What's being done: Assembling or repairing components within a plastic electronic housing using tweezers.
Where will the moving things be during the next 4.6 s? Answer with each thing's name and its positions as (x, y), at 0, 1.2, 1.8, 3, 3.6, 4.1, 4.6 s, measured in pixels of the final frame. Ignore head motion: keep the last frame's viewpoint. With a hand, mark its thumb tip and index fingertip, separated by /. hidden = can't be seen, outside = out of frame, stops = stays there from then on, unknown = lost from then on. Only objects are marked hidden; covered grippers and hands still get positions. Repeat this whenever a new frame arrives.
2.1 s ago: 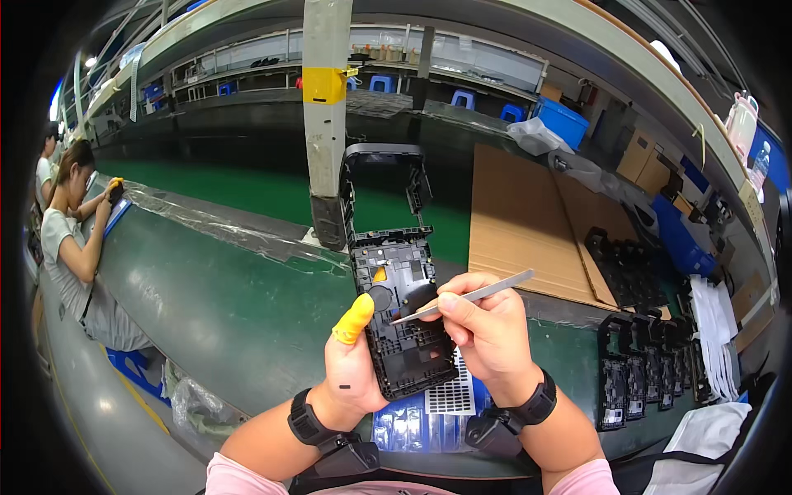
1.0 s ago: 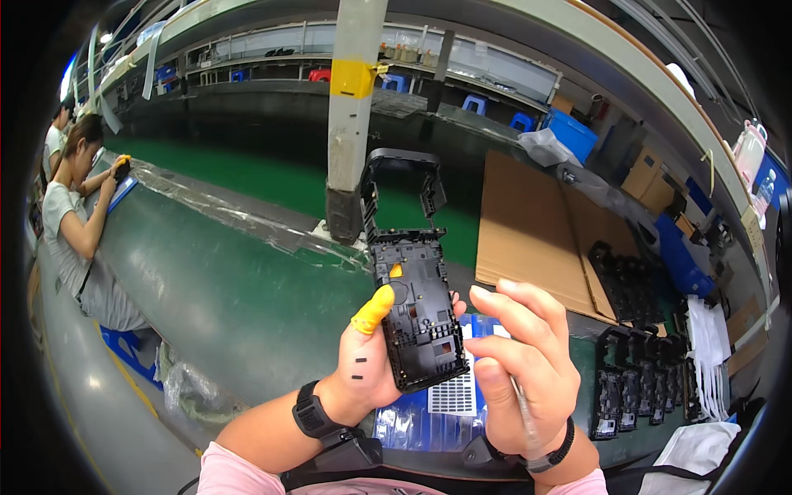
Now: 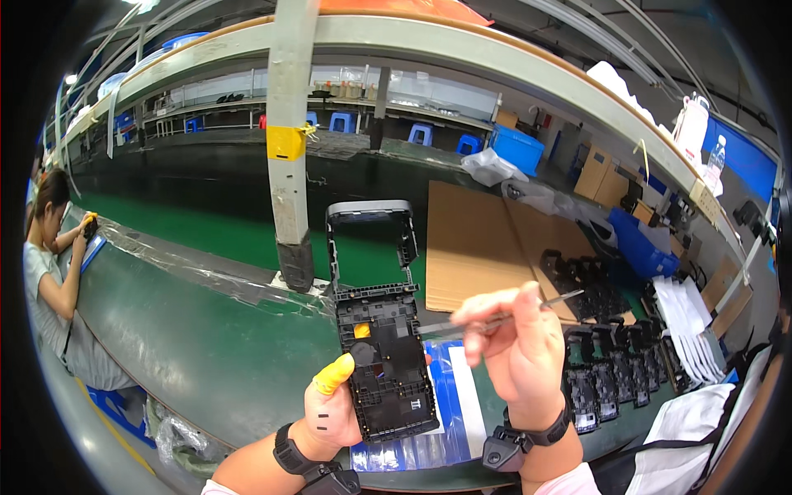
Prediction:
black plastic electronic housing: (382, 340) (391, 350) (394, 345) (346, 311) (378, 336) stops
metal tweezers: (505, 317) (457, 312) (456, 310) (431, 354) (464, 293) stops
left hand: (352, 352)/(408, 339) (399, 394)/(406, 344) (405, 390)/(400, 332) (372, 360)/(354, 316) (380, 373)/(380, 319) (380, 377)/(383, 321) (381, 370)/(382, 321)
right hand: (530, 290)/(476, 313) (437, 307)/(433, 309) (429, 309)/(432, 293) (398, 368)/(401, 350) (445, 292)/(442, 290) stops

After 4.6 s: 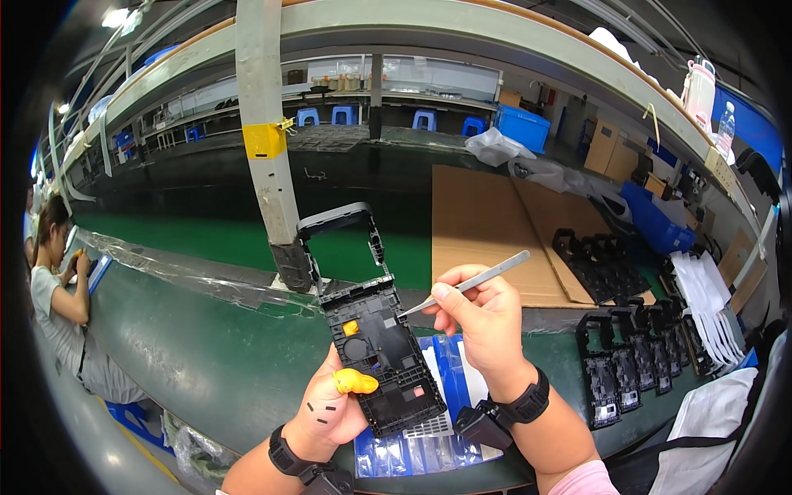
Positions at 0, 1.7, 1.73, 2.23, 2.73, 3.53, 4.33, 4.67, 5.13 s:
metal tweezers: (465, 285) (464, 282) (465, 282) (462, 283) (454, 287) (492, 278) (644, 178) (674, 198) (683, 211)
left hand: (376, 375)/(377, 320) (378, 381)/(380, 321) (378, 380)/(379, 321) (377, 375)/(382, 322) (376, 384)/(381, 320) (380, 379)/(384, 319) (370, 358)/(380, 326) (374, 373)/(380, 324) (354, 340)/(380, 332)
right hand: (440, 286)/(440, 282) (442, 283)/(438, 280) (443, 282)/(438, 281) (444, 281)/(439, 281) (446, 279)/(441, 282) (492, 269)/(475, 269) (649, 168)/(638, 166) (679, 187)/(671, 185) (688, 203)/(681, 199)

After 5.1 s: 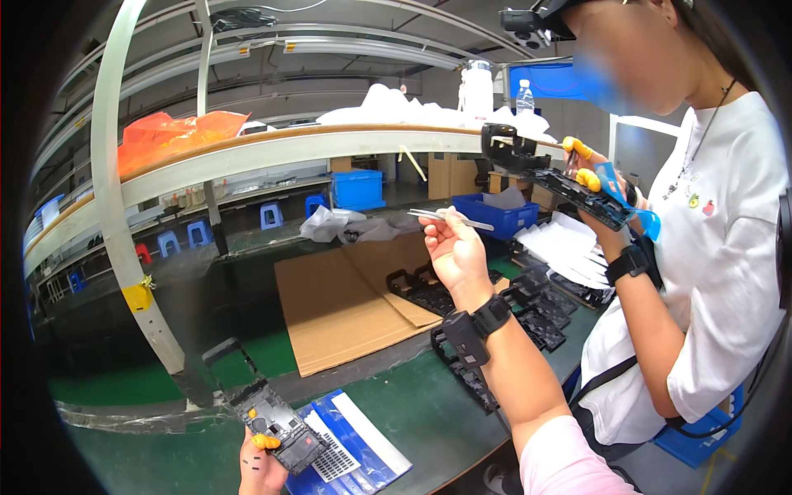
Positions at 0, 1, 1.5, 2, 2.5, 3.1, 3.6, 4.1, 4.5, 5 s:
black plastic electronic housing: (272, 418) (204, 455) (153, 459) (184, 455) (199, 167) (313, 102) (311, 114) (318, 117) (309, 117) (297, 118)
metal tweezers: (452, 219) (410, 268) (380, 281) (362, 292) (400, 284) (441, 264) (460, 253) (455, 257) (452, 256) (445, 253)
left hand: (255, 420)/(269, 408) (201, 464)/(194, 442) (147, 461)/(144, 448) (178, 465)/(168, 443) (192, 182)/(191, 139) (288, 99)/(290, 97) (282, 107)/(291, 107) (299, 87)/(302, 86) (272, 88)/(277, 84) (286, 118)/(284, 108)
right hand: (454, 210)/(445, 212) (419, 254)/(405, 259) (385, 267)/(376, 276) (362, 281)/(357, 288) (393, 283)/(384, 284) (434, 258)/(431, 262) (455, 245)/(448, 250) (451, 252)/(441, 250) (451, 249)/(445, 255) (453, 243)/(439, 242)

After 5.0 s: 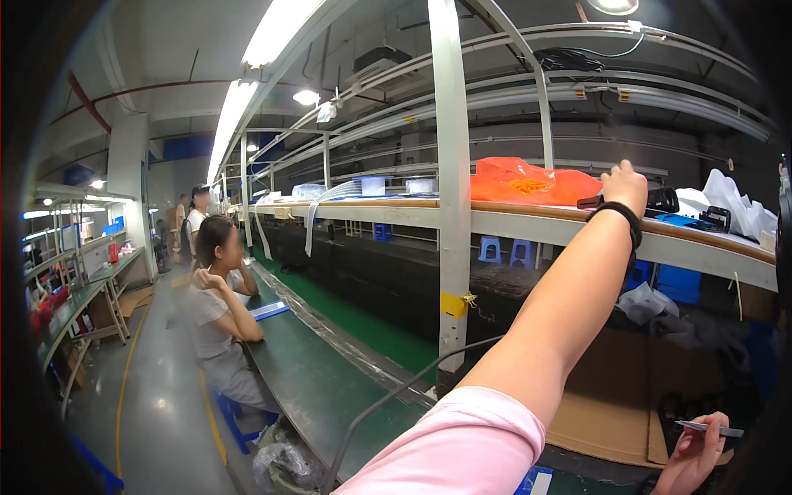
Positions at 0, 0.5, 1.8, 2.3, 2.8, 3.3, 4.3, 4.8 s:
black plastic electronic housing: (651, 202) hidden (624, 213) hidden hidden hidden hidden hidden
metal tweezers: (709, 428) (675, 435) (621, 458) (603, 449) (599, 440) hidden hidden hidden
left hand: (640, 198)/(639, 185) (679, 256)/(687, 220) (335, 368)/(328, 337) (210, 347)/(195, 311) (149, 332)/(152, 328) (284, 361)/(309, 318) (84, 334)/(85, 332) (98, 303)/(99, 304)
right hand: (720, 421)/(713, 414) (682, 422)/(675, 427) (627, 450)/(620, 442) (607, 439)/(596, 435) (605, 431)/(595, 425) (374, 322)/(376, 339) (76, 294)/(74, 301) (94, 274)/(94, 277)

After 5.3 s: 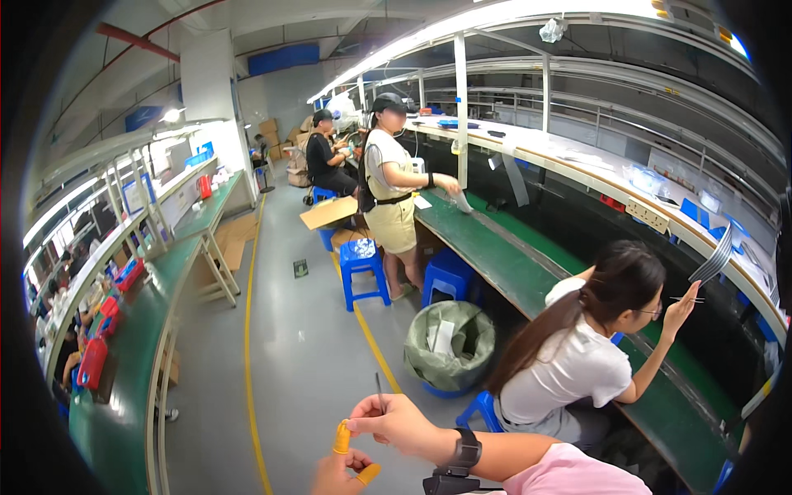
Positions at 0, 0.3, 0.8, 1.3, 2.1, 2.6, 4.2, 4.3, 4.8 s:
metal tweezers: (380, 396) (380, 299) (393, 225) (399, 190) (431, 181) (417, 198) hidden hidden hidden
left hand: (376, 470)/(352, 432) (356, 363)/(351, 340) (368, 258)/(367, 252) (376, 218)/(380, 214) (368, 236)/(373, 234) (427, 212)/(431, 209) (381, 231)/(393, 238) (380, 232)/(392, 240) (375, 299)/(381, 308)
right hand: (350, 424)/(353, 421) (348, 314)/(348, 315) (377, 225)/(376, 227) (385, 191)/(385, 193) (425, 186)/(425, 186) (419, 200)/(419, 202) (386, 252)/(387, 253) (385, 255)/(385, 257) (375, 320)/(378, 323)

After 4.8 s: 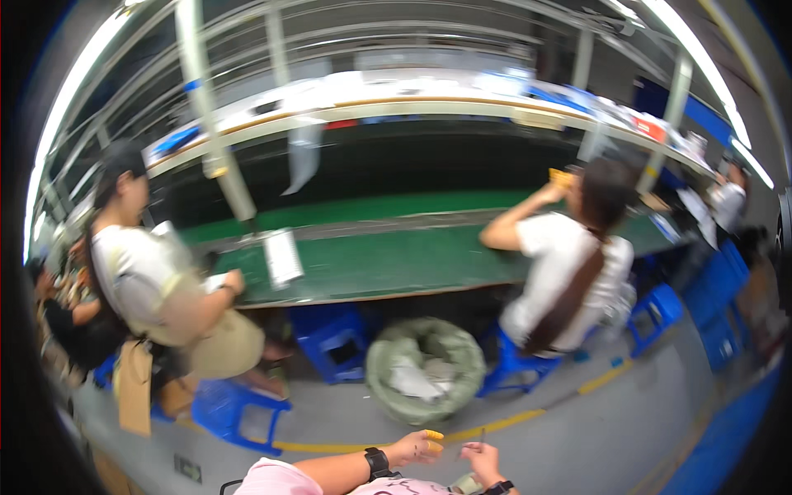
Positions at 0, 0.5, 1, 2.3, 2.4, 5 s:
left hand: (439, 446)/(444, 439) (648, 390)/(651, 388) (688, 359)/(690, 363) (628, 269)/(626, 274) (629, 270)/(627, 274) (653, 224)/(651, 225)
right hand: (466, 451)/(467, 448) (659, 397)/(659, 396) (699, 347)/(695, 351) (687, 323)/(685, 324) (681, 322)/(680, 324) (686, 203)/(686, 207)

